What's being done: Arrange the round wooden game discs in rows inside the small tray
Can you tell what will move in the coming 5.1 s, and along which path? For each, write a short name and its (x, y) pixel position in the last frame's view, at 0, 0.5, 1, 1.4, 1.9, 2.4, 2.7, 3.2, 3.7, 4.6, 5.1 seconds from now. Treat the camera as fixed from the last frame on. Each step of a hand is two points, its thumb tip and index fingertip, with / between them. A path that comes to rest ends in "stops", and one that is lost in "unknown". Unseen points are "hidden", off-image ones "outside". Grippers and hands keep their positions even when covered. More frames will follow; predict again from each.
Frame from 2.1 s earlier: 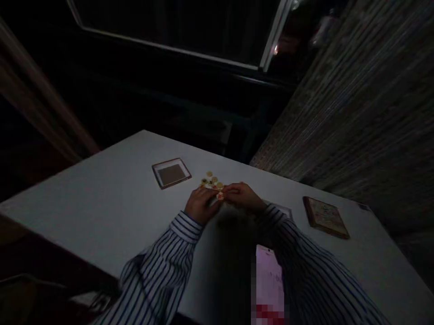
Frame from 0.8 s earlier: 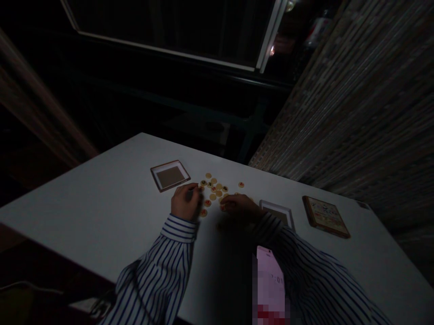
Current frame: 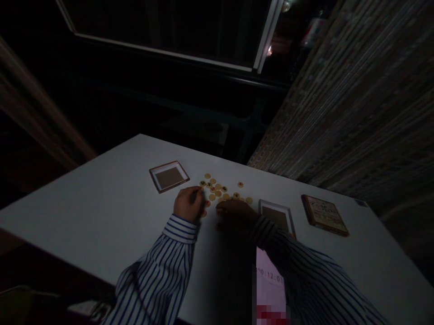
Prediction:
left hand: (200, 192)/(201, 188) (202, 193)/(203, 190) (203, 194)/(204, 191) (203, 194)/(204, 192) (207, 197)/(208, 194) (224, 199)/(224, 195) (222, 203)/(223, 199) (223, 202)/(224, 199) (223, 202)/(223, 200) (226, 192)/(221, 186) (222, 190)/(222, 186)
right hand: (220, 212)/(216, 210) (219, 211)/(219, 211) (220, 211)/(223, 213) (221, 211)/(222, 210) (240, 196)/(235, 191) (249, 191)/(243, 186) (250, 191)/(244, 186) (246, 193)/(241, 189) stops

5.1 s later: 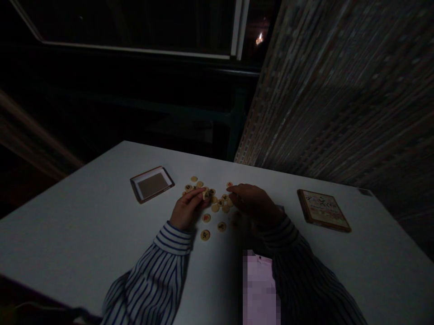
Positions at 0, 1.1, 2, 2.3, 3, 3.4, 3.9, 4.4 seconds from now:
round wooden disc with black character: (206, 194) (202, 195) hidden hidden hidden hidden hidden (180, 211)
left hand: (203, 194)/(205, 189) (208, 199)/(203, 192) (208, 207)/(208, 203) (209, 208)/(209, 206) (208, 206)/(208, 206) (208, 205)/(210, 204) (210, 206)/(211, 205) (213, 207)/(215, 202)
right hand: (232, 196)/(227, 191) (230, 197)/(226, 192) (229, 197)/(225, 192) (229, 199)/(228, 198) (227, 209)/(225, 209) (226, 209)/(224, 210) (225, 208)/(224, 209) (225, 206)/(223, 205)

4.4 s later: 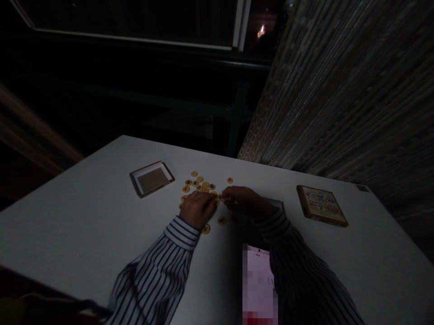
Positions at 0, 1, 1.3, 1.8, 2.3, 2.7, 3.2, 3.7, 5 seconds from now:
round wooden disc with dark character: (220, 197) (221, 200) (220, 196) (221, 197) (224, 198) (225, 205) (224, 207) stops
left hand: (214, 202)/(216, 197) (220, 205)/(219, 196) (218, 202)/(216, 195) (218, 200)/(219, 196) (215, 199)/(216, 195) (215, 205)/(216, 201) (216, 206)/(217, 202) (216, 206)/(218, 203) (212, 194)/(210, 186)
right hand: (226, 201)/(224, 200) (224, 198)/(221, 196) (226, 197)/(219, 194) (222, 201)/(218, 197) (225, 203)/(223, 197) (226, 208)/(225, 202) (226, 211)/(225, 206) (225, 213)/(224, 207) (231, 201)/(226, 194)

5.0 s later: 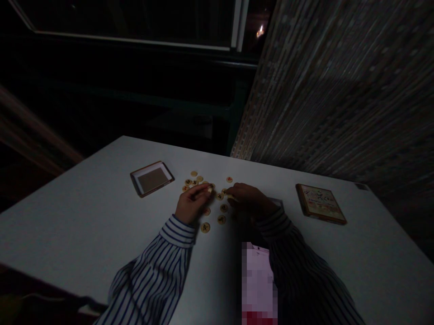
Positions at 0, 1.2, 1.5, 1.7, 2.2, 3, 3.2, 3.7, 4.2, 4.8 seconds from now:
round wooden game disc: (210, 190) (205, 188) (194, 184) (197, 194) (216, 207) hidden hidden hidden hidden hidden
left hand: (212, 192)/(210, 185) (207, 190)/(205, 184) (197, 187)/(194, 182) (205, 197)/(202, 193) (216, 209)/(217, 206) (216, 208)/(216, 205) (217, 206)/(217, 203) stops
right hand: (231, 200)/(226, 193) (231, 194)/(228, 190) (231, 194)/(227, 190) (232, 194)/(228, 189) (235, 192)/(232, 188) (241, 197)/(239, 194) (240, 197)/(239, 195) (239, 196)/(239, 194) (242, 191)/(236, 184) (244, 191)/(239, 184)

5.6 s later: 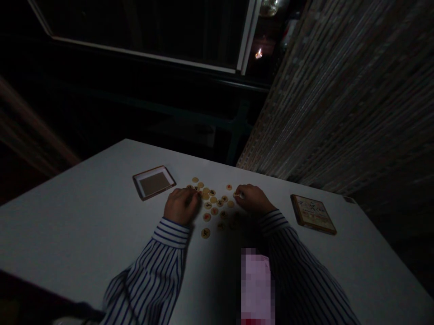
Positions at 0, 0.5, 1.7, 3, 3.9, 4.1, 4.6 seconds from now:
left hand: (197, 195)/(197, 194) (197, 196)/(198, 195) (205, 203)/(206, 198) (190, 193)/(192, 189) (185, 192)/(185, 190) (177, 190)/(179, 186) (159, 184)/(160, 180)
right hand: (237, 197)/(236, 194) (236, 198)/(235, 196) (232, 208)/(230, 204) (237, 202)/(234, 197) (233, 207)/(233, 207) (233, 206)/(233, 204) (240, 195)/(237, 193)

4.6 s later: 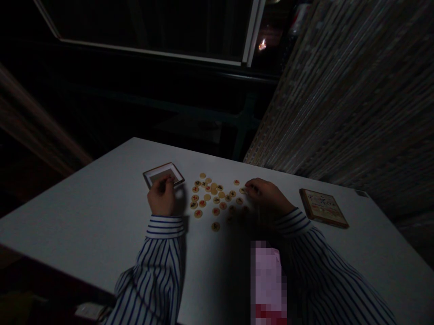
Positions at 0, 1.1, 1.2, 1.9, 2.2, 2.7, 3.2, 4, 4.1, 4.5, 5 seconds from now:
round wooden disc with red character: hidden hidden hidden (201, 181) (200, 184) (195, 181) (189, 181) hidden hidden hidden hidden
left hand: (170, 180)/(170, 177) (209, 200)/(212, 195) (208, 200)/(212, 195) (202, 183)/(200, 181) (199, 182)/(197, 178) (192, 182)/(193, 178) (195, 183)/(191, 178) (188, 193)/(186, 194) (188, 194)/(187, 195) (186, 189)/(186, 189) (185, 188)/(187, 185)
right hand: (249, 190)/(246, 188) (244, 189)/(240, 186) (245, 189)/(240, 186) (243, 191)/(239, 187) (243, 192)/(239, 188) (241, 193)/(237, 189) (241, 195)/(238, 190) (239, 196)/(235, 194) (238, 195)/(234, 194) (224, 184)/(222, 183) (201, 176)/(203, 173)

